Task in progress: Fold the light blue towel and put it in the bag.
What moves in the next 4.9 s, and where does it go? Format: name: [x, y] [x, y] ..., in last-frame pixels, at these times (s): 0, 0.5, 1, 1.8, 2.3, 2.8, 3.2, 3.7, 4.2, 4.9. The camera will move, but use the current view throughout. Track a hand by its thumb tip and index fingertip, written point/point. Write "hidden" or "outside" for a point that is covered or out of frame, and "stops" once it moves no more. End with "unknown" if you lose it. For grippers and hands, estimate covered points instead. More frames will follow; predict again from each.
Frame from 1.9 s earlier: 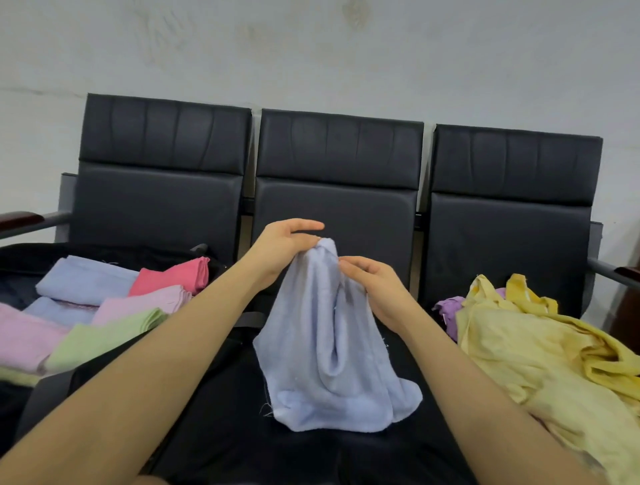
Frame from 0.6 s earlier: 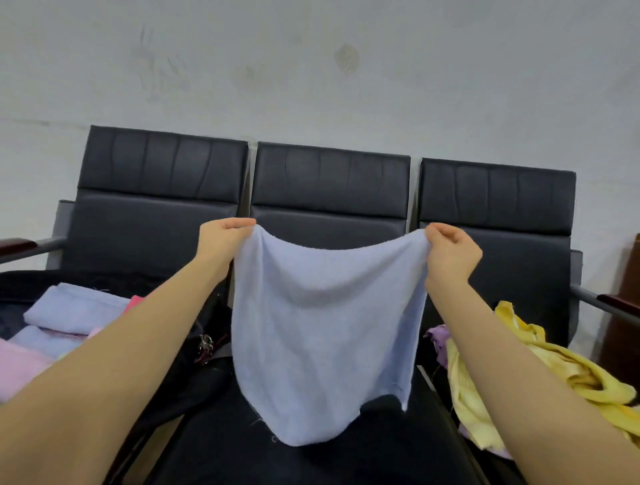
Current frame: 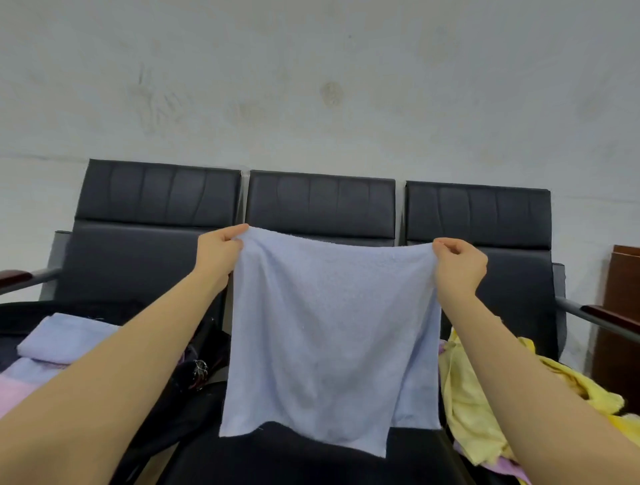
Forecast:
light blue towel: [333, 338] [326, 356] [323, 346] [325, 344] [337, 370] [339, 313] [328, 321] [328, 418] [332, 410] [332, 422]
left hand: [237, 245]/[244, 224] [241, 250]/[236, 235] [231, 246]/[226, 235] [234, 235]/[228, 247] [241, 256]/[237, 262] [259, 244]/[258, 249] [251, 292]/[251, 294] [248, 369]/[244, 376] [262, 357]/[256, 360] [307, 410]/[302, 382]
right hand: [442, 246]/[436, 241] [420, 258]/[424, 245] [424, 248]/[426, 241] [437, 249]/[433, 246] [443, 261]/[441, 260] [425, 250]/[422, 251] [425, 297]/[421, 297] [416, 370]/[414, 375] [407, 355]/[406, 357] [363, 399]/[372, 375]

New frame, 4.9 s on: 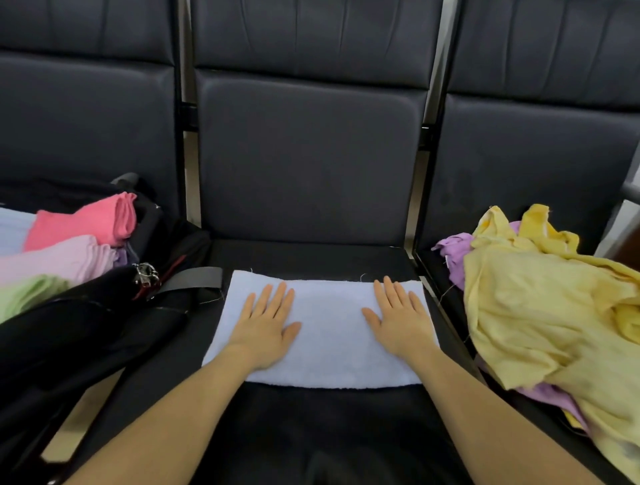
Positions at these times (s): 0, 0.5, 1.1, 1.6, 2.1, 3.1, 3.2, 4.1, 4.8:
light blue towel: [328, 333] [328, 373] [309, 370] [265, 381] [337, 384] [320, 365] [317, 360] [320, 363] [321, 365]
left hand: [296, 325]/[290, 286] [287, 351]/[280, 320] [236, 356]/[226, 334] [248, 315]/[242, 285] [344, 332]/[349, 331] [298, 342]/[300, 313] [296, 339]/[297, 309] [309, 405]/[314, 393] [313, 414]/[304, 403]
right hand: [367, 307]/[379, 278] [372, 354]/[376, 320] [327, 366]/[323, 334] [275, 366]/[275, 337] [377, 355]/[370, 336] [342, 351]/[338, 326] [337, 348]/[336, 322] [347, 367]/[350, 366] [347, 407]/[348, 399]

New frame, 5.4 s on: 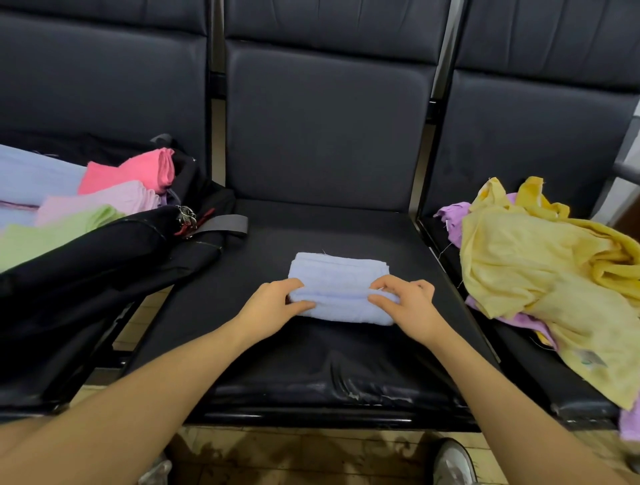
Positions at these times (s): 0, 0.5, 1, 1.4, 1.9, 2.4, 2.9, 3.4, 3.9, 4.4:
light blue towel: [339, 288] [341, 287] [341, 284] [336, 291] [337, 293] [333, 296] [294, 243] [172, 186] [65, 192] [60, 226]
left hand: [311, 303]/[298, 305] [312, 286]/[302, 288] [310, 255]/[297, 258] [304, 256]/[299, 247] [311, 263]/[305, 249] [304, 264]/[302, 263] [243, 211]/[242, 206] [59, 134]/[65, 134] outside outside
right hand: [373, 290]/[370, 290] [371, 306]/[378, 300] [375, 261]/[382, 260] [364, 266]/[383, 262] [364, 269]/[378, 265] [362, 273]/[371, 271] [322, 214]/[331, 214] [144, 135]/[158, 136] [14, 143]/[29, 143] [19, 181]/[39, 166]

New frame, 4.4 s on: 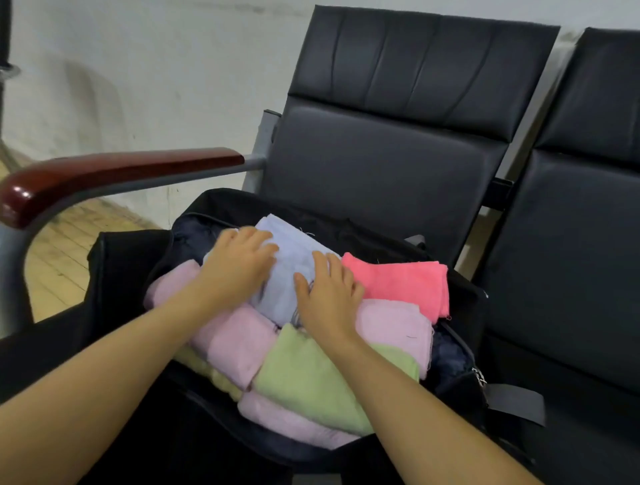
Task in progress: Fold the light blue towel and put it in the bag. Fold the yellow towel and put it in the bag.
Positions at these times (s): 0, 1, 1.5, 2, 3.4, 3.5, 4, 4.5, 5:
light blue towel: [268, 285] [235, 262] stops
left hand: [263, 261]/[262, 260] [357, 300]/[340, 295] outside outside outside outside outside outside outside
right hand: [301, 271]/[314, 254] [411, 315]/[408, 295] outside outside outside outside outside outside outside

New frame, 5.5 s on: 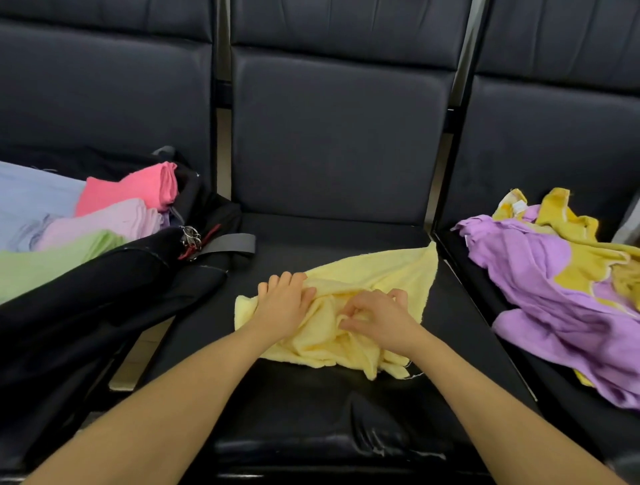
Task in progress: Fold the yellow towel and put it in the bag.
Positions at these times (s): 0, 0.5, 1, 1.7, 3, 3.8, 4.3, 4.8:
pale yellow towel: [338, 315] [358, 313] [368, 305] [346, 304] [349, 314] [377, 300] [351, 316] [352, 313]
left hand: [311, 284]/[305, 276] [357, 243]/[364, 241] [368, 220]/[369, 237] [317, 228]/[320, 208] [333, 302]/[335, 308] [383, 220]/[385, 239] [354, 220]/[358, 230] [330, 233]/[322, 232]
right hand: [334, 318]/[340, 317] [395, 232]/[387, 230] [395, 223]/[391, 214] [396, 230]/[394, 227] [348, 314]/[348, 313] [415, 228]/[413, 227] [349, 253]/[350, 247] [367, 241]/[366, 244]

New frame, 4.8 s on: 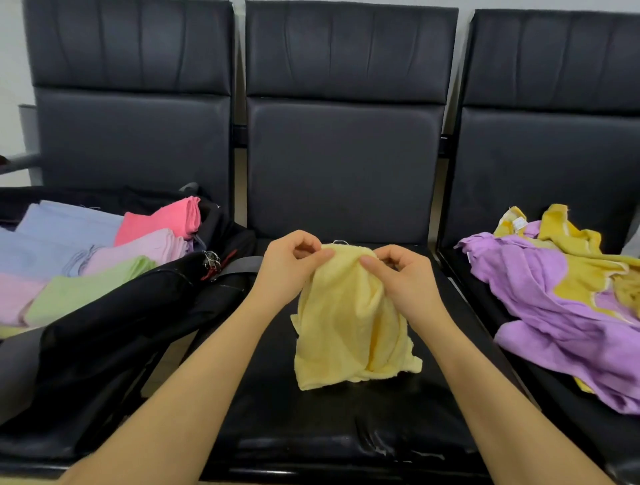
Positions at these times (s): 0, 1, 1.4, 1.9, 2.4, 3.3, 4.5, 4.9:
pale yellow towel: [350, 320] [352, 294] [365, 253] [361, 294] [361, 307] [361, 314] [372, 230] [369, 226]
left hand: [331, 251]/[324, 250] [268, 174]/[276, 156] [246, 98]/[241, 81] [275, 172]/[284, 152] [376, 192]/[384, 210] [363, 205]/[366, 196] [267, 75]/[246, 47] [248, 58]/[249, 72]
right hand: [363, 256]/[362, 259] [428, 194]/[435, 161] [509, 92]/[512, 76] [473, 206]/[469, 172] [415, 223]/[413, 178] [428, 222]/[429, 200] [570, 102]/[584, 53] [568, 91]/[556, 82]

